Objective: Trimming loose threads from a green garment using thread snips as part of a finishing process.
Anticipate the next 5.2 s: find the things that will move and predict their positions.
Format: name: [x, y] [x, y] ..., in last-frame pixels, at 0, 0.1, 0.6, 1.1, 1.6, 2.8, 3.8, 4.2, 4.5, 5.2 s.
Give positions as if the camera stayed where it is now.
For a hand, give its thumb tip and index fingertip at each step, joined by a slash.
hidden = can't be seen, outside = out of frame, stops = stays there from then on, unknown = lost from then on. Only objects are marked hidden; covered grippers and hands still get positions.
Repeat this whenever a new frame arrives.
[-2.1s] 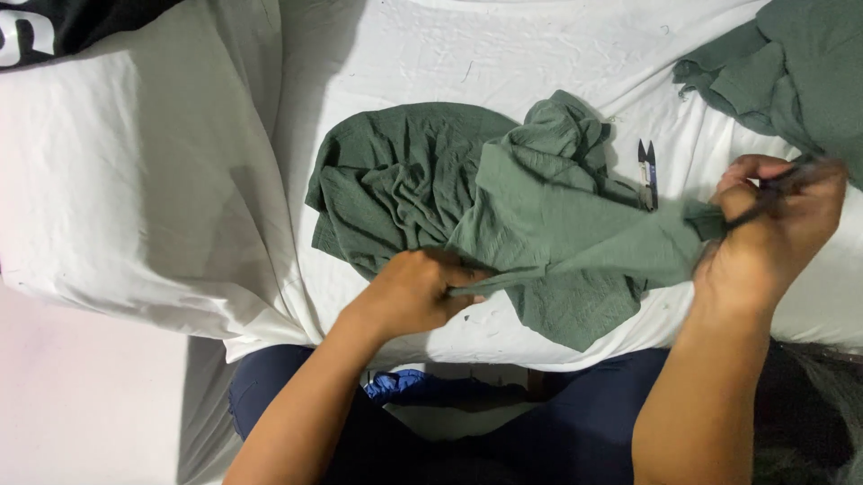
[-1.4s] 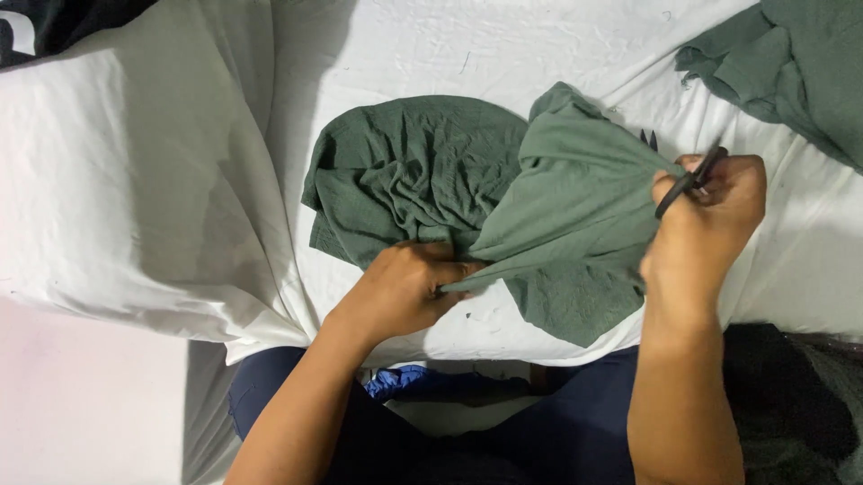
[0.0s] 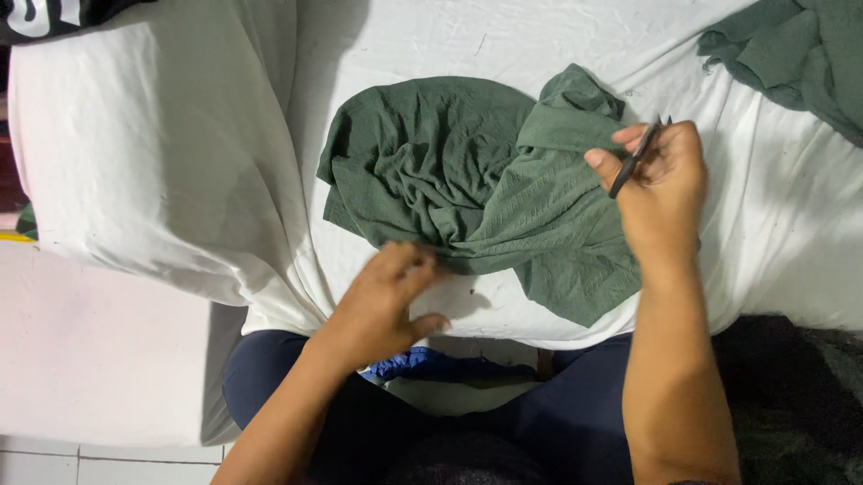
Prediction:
crumpled green garment: [492, 189] [492, 190] [508, 131] [479, 114] [472, 120] [485, 63] [478, 49] [486, 35] [479, 74] [476, 73]
black-handled scissors: [636, 156] [632, 166] [715, 23] [567, 214] [577, 215] [607, 145] [557, 79] [628, 50] [497, 254] [521, 280]
left hand: [444, 323]/[441, 274] [436, 298]/[440, 225] [342, 59]/[343, 102] [385, 163]/[333, 127] [336, 203]/[333, 186] [423, 162]/[377, 110] [381, 16]/[337, 14] [366, 30]/outside [449, 182]/[452, 162] [446, 197]/[458, 127]
right hand: [592, 146]/[635, 142] [597, 193]/[649, 169] [667, 21]/[736, 19] [549, 218]/[584, 207] [564, 220]/[587, 205] [609, 146]/[623, 136] [569, 98]/[573, 66] [597, 62]/[664, 20] [492, 264]/[527, 205] [467, 286]/[482, 284]

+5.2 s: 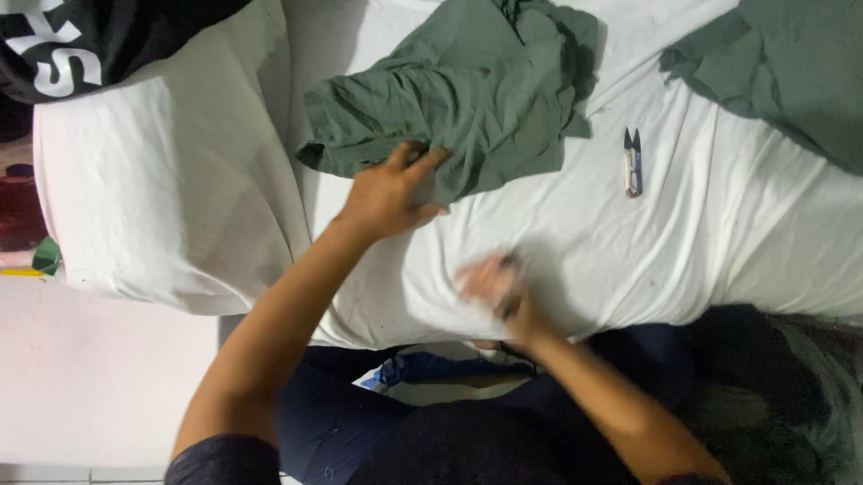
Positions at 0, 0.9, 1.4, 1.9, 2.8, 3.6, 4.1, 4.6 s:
crumpled green garment: [458, 101] [465, 74] [458, 78] [458, 78] [466, 73] [456, 76] [461, 75] [451, 72]
black-handled scissors: [510, 286] [546, 177] [572, 170] [591, 221] [641, 115] [597, 233] [476, 153] [441, 139]
left hand: [438, 213]/[444, 150] [411, 155]/[418, 139] [486, 339]/[481, 332] [480, 357]/[484, 337] [398, 134]/[398, 99] [431, 233]/[433, 192] [399, 155]/[398, 145] [401, 181]/[400, 170]
right hand: [461, 294]/[475, 291] [502, 170]/[507, 165] [526, 173]/[535, 150] [545, 231]/[566, 202] [615, 100]/[626, 105] [526, 249]/[537, 237] [482, 159]/[497, 132] [452, 150]/[461, 123]

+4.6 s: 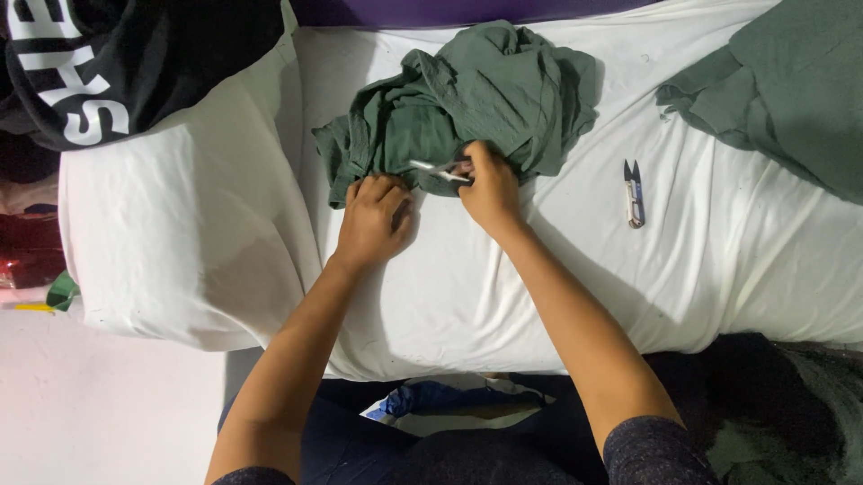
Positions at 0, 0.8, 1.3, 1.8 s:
crumpled green garment: [458, 110] [464, 113] [471, 118] [484, 191]
black-handled scissors: [448, 171] [551, 193] [600, 113] [695, 237]
left hand: [410, 212]/[410, 202] [395, 191]/[387, 176] [329, 140]/[327, 134] [288, 247]/[296, 248]
right hand: [458, 180]/[468, 156] [527, 203]/[552, 182] [582, 100]/[609, 98] [675, 229]/[707, 218]

